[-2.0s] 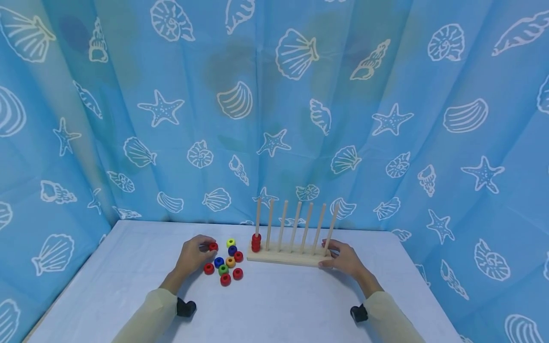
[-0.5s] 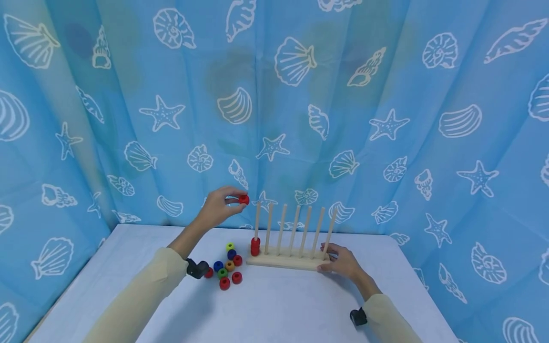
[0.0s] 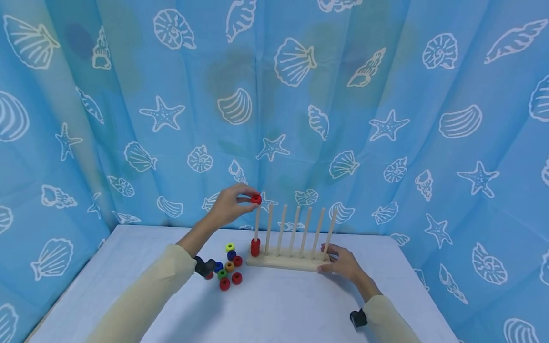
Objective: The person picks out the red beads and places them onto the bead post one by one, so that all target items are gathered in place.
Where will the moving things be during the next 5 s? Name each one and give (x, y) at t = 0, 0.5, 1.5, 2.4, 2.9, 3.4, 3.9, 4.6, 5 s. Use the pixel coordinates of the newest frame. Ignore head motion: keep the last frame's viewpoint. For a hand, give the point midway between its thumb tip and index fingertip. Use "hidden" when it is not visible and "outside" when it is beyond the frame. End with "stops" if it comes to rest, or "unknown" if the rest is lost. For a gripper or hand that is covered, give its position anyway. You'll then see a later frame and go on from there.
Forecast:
red bead: (256, 199) (259, 202) (258, 219) (256, 236) stops
left hand: (264, 200) (266, 202) (265, 217) (263, 233) (262, 235) (259, 228) (235, 242) (222, 259) (221, 265)

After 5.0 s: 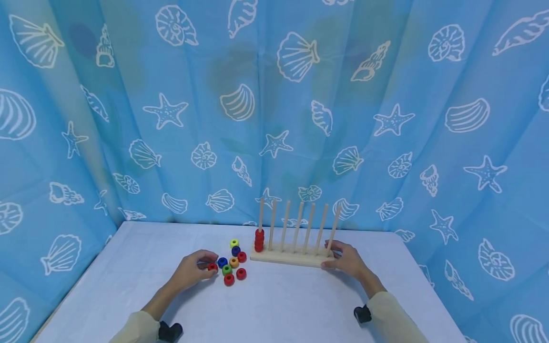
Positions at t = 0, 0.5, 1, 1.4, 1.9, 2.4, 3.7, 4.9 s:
red bead: (212, 268) (213, 267) (213, 267) (213, 268) (213, 268) (213, 268) (233, 223) (263, 200)
left hand: (225, 260) (225, 262) (226, 262) (225, 262) (225, 261) (225, 263) (242, 222) (269, 201)

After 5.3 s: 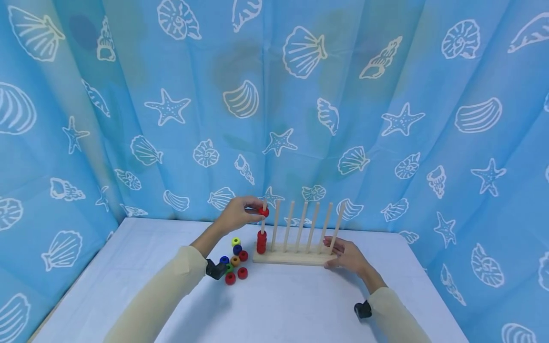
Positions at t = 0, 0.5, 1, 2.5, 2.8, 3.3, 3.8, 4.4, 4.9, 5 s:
red bead: (264, 212) (263, 225) (262, 231) stops
red bead: (242, 272) (242, 272) (242, 272) (242, 272) (242, 272) (243, 273) (244, 272) (247, 262) stops
left hand: (271, 211) (269, 223) (268, 228) (256, 255) (255, 265) (253, 270) (253, 270) (254, 260) (255, 256) (255, 254)

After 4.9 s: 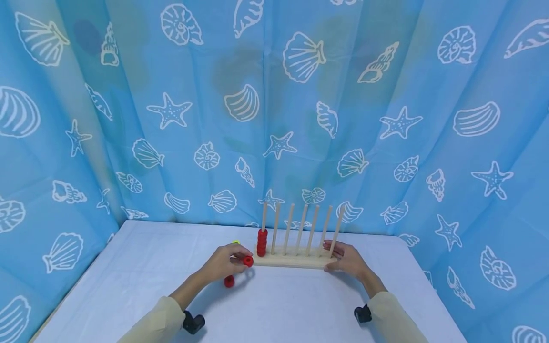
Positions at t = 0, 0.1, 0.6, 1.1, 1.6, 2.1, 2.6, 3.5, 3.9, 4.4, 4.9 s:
red bead: (248, 261) (247, 260) (247, 225) (253, 198) (261, 198) (266, 204) (264, 218) (263, 228) stops
left hand: (255, 258) (255, 257) (254, 224) (260, 198) (267, 197) (271, 204) (270, 216) (269, 224) (269, 226) (268, 223) (258, 246)

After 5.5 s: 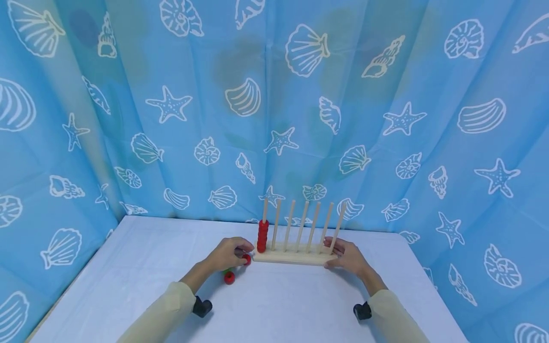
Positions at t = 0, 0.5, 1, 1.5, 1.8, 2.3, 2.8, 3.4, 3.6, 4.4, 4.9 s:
red bead: (247, 259) (247, 261) (249, 256) (249, 252) (250, 249) (248, 213) (257, 197) (266, 196) (266, 196) (264, 214) (264, 219)
left hand: (257, 252) (255, 258) (257, 254) (257, 249) (257, 245) (257, 212) (264, 195) (273, 195) (273, 196) (271, 212) (270, 217)

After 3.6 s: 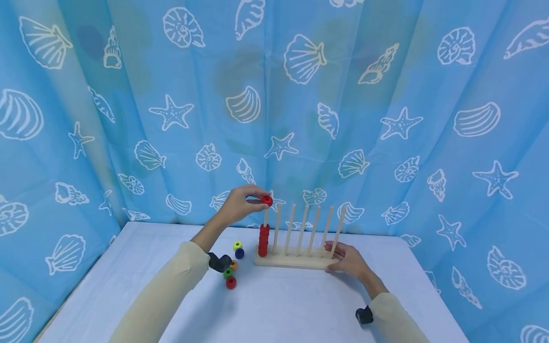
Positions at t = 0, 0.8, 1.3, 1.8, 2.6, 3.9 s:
red bead: (267, 201) (265, 218) stops
left hand: (274, 200) (271, 217) (271, 221) (271, 221) (250, 242) (240, 278)

